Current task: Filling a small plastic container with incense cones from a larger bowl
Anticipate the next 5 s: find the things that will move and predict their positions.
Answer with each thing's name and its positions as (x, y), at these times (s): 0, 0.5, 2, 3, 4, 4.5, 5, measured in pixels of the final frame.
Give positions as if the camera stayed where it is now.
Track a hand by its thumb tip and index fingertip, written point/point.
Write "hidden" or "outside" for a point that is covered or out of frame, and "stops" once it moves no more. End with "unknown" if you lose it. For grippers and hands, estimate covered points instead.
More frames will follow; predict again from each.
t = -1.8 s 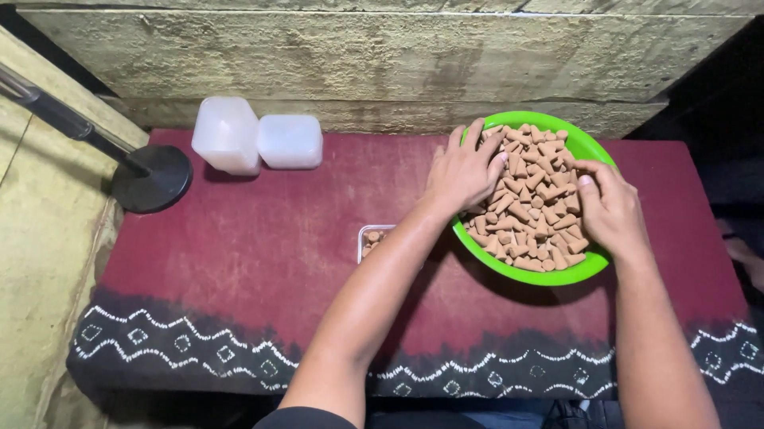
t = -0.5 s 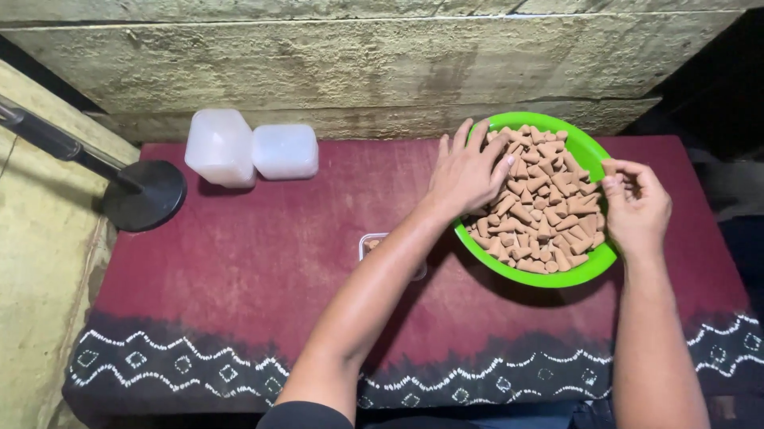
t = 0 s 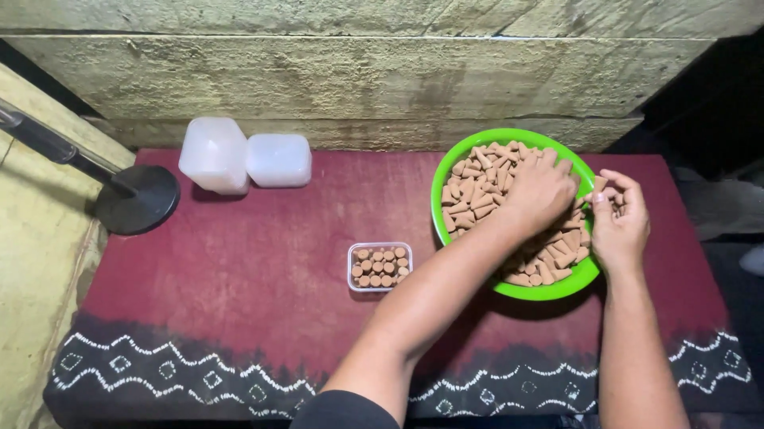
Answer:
brown incense cone: (599, 194) (605, 196) (518, 185) (560, 165) (390, 265) stops
brown incense cone: hidden hidden (508, 177) (461, 154) (342, 197) (341, 238) (346, 250)
left hand: (571, 185)/(568, 185) (565, 193)/(568, 189) (510, 181)/(514, 173) (457, 160)/(461, 155) (339, 201)/(338, 194) (344, 246)/(344, 231) (350, 260)/(345, 244)
right hand: (601, 192)/(605, 175) (616, 192)/(636, 189) (520, 190)/(526, 182) (558, 173)/(571, 169) (398, 270)/(390, 261) (403, 267)/(398, 258) (403, 267)/(399, 257)

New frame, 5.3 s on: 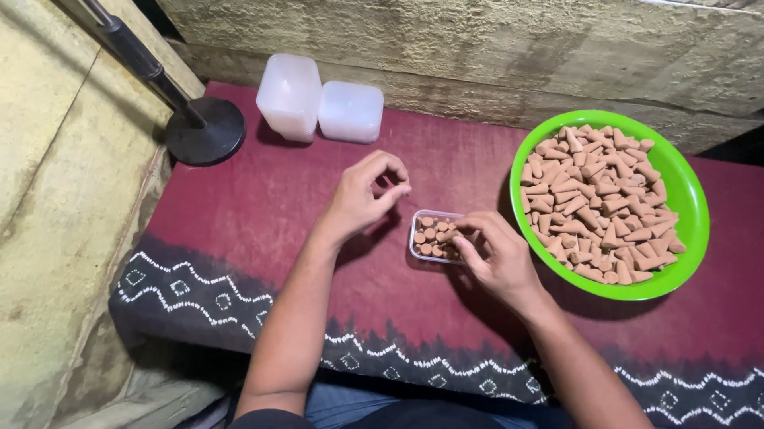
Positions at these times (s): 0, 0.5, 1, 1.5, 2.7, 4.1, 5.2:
brown incense cone: hidden hidden hidden hidden (590, 137) (467, 239) (457, 243)
left hand: (409, 192)/(404, 180) (403, 184)/(400, 176) (404, 185)/(401, 179) (406, 188)/(405, 181) (402, 200)/(411, 196) (437, 236)/(445, 227) (437, 245)/(442, 240)
right hand: (455, 236)/(456, 222) (419, 217)/(427, 209) (423, 227)/(424, 219) (426, 223)/(426, 220) (589, 143)/(594, 132) (467, 244)/(467, 231) (458, 249)/(454, 236)

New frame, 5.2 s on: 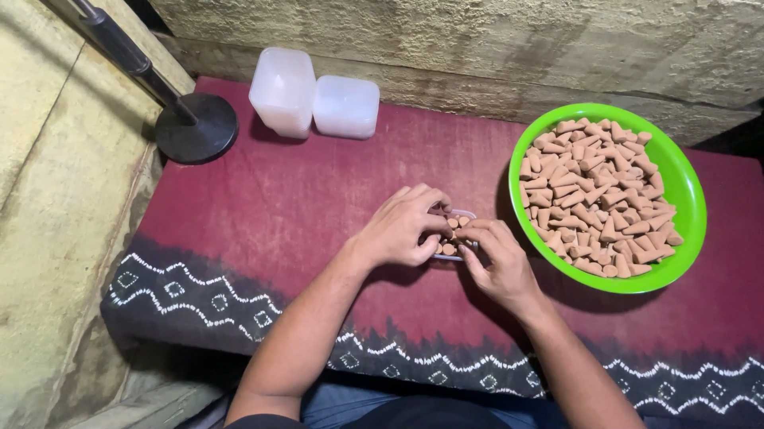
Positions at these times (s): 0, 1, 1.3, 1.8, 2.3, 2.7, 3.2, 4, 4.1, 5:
right hand: (458, 246)/(454, 232) (466, 250)/(462, 238) (467, 254)/(462, 243) (463, 252)/(460, 241) (463, 251)/(462, 245) (470, 245)/(471, 239) (463, 246)/(459, 240) stops

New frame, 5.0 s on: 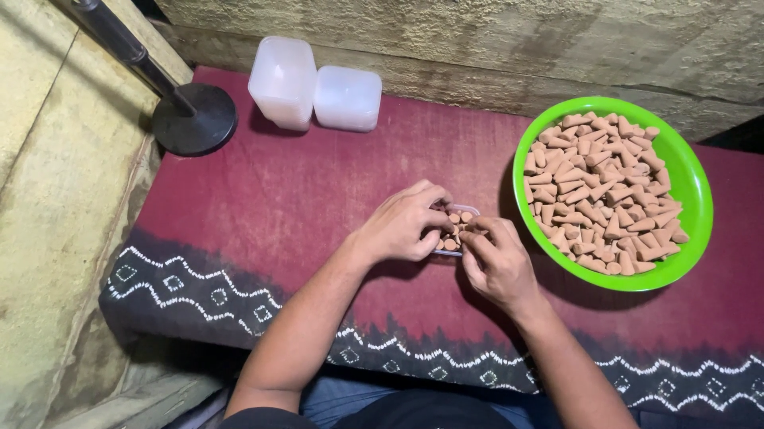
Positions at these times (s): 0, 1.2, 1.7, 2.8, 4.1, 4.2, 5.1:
brown incense cone: hidden (481, 226) (474, 215) (459, 216) hidden hidden hidden
left hand: (436, 233)/(445, 233) (439, 229)/(449, 219) (437, 233)/(441, 226) (434, 232)/(445, 222) (421, 224)/(425, 216) (417, 224)/(417, 220) (412, 221)/(416, 218)
right hand: (462, 243)/(459, 237) (485, 235)/(486, 220) (479, 220)/(477, 207) (464, 224)/(465, 215) (451, 239)/(449, 230) (460, 239)/(455, 231) (447, 245)/(441, 220)

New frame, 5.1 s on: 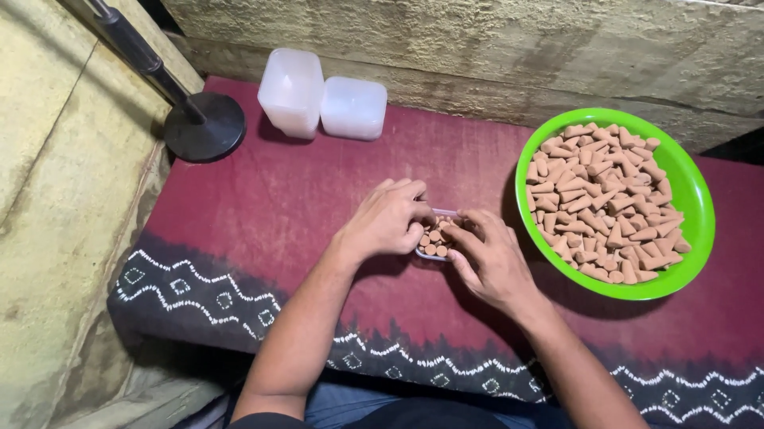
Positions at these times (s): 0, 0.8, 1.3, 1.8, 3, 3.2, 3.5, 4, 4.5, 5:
brown incense cone: hidden hidden hidden hidden hidden (606, 232) (615, 230) (615, 233) (623, 228) (487, 228)
left hand: (416, 229)/(421, 226) (414, 230)/(432, 237) (426, 208)/(418, 210) (415, 205)/(413, 206) (429, 209)/(436, 203) (450, 237)/(458, 220) (458, 247)/(469, 227) (461, 254)/(468, 230) (463, 253)/(471, 228) (451, 243)/(446, 228)
right hand: (451, 253)/(445, 228) (441, 243)/(433, 218) (464, 247)/(459, 238) (554, 236)/(554, 188) (588, 253)/(593, 245) (602, 240)/(611, 229) (612, 235)/(621, 228) (612, 238)/(622, 228) (622, 233)/(632, 225) (483, 233)/(486, 221)

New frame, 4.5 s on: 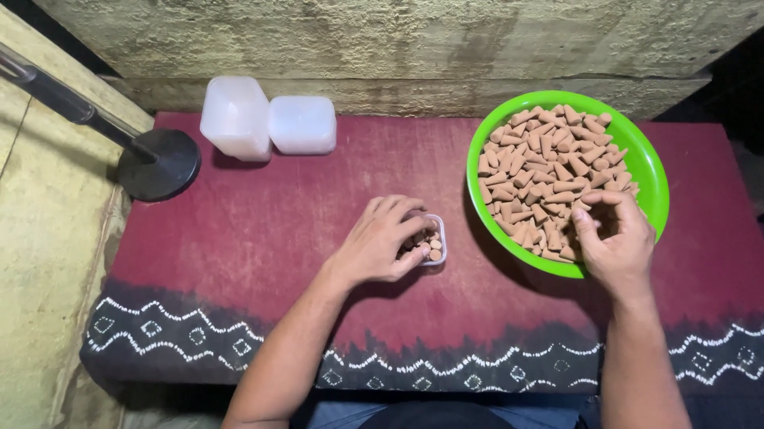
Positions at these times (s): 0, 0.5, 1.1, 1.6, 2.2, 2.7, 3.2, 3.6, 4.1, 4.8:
brown incense cone: (580, 205) (444, 225) (424, 225) (423, 226) hidden hidden hidden hidden hidden hidden
left hand: (425, 253)/(431, 226) (413, 244)/(407, 230) (410, 244)/(409, 230) (409, 241)/(407, 230) (381, 234)/(381, 216) (389, 233)/(385, 225) (384, 240)/(383, 227) (385, 239)/(389, 229) (382, 241)/(388, 229) (365, 201)/(369, 203)
right hand: (579, 210)/(588, 201) (441, 231)/(442, 218) (422, 228)/(431, 224) (428, 230)/(427, 227) (437, 234)/(424, 222) (422, 244)/(412, 226) (421, 246)/(411, 229) (422, 244)/(410, 228) (422, 244)/(411, 228) (424, 263)/(431, 257)

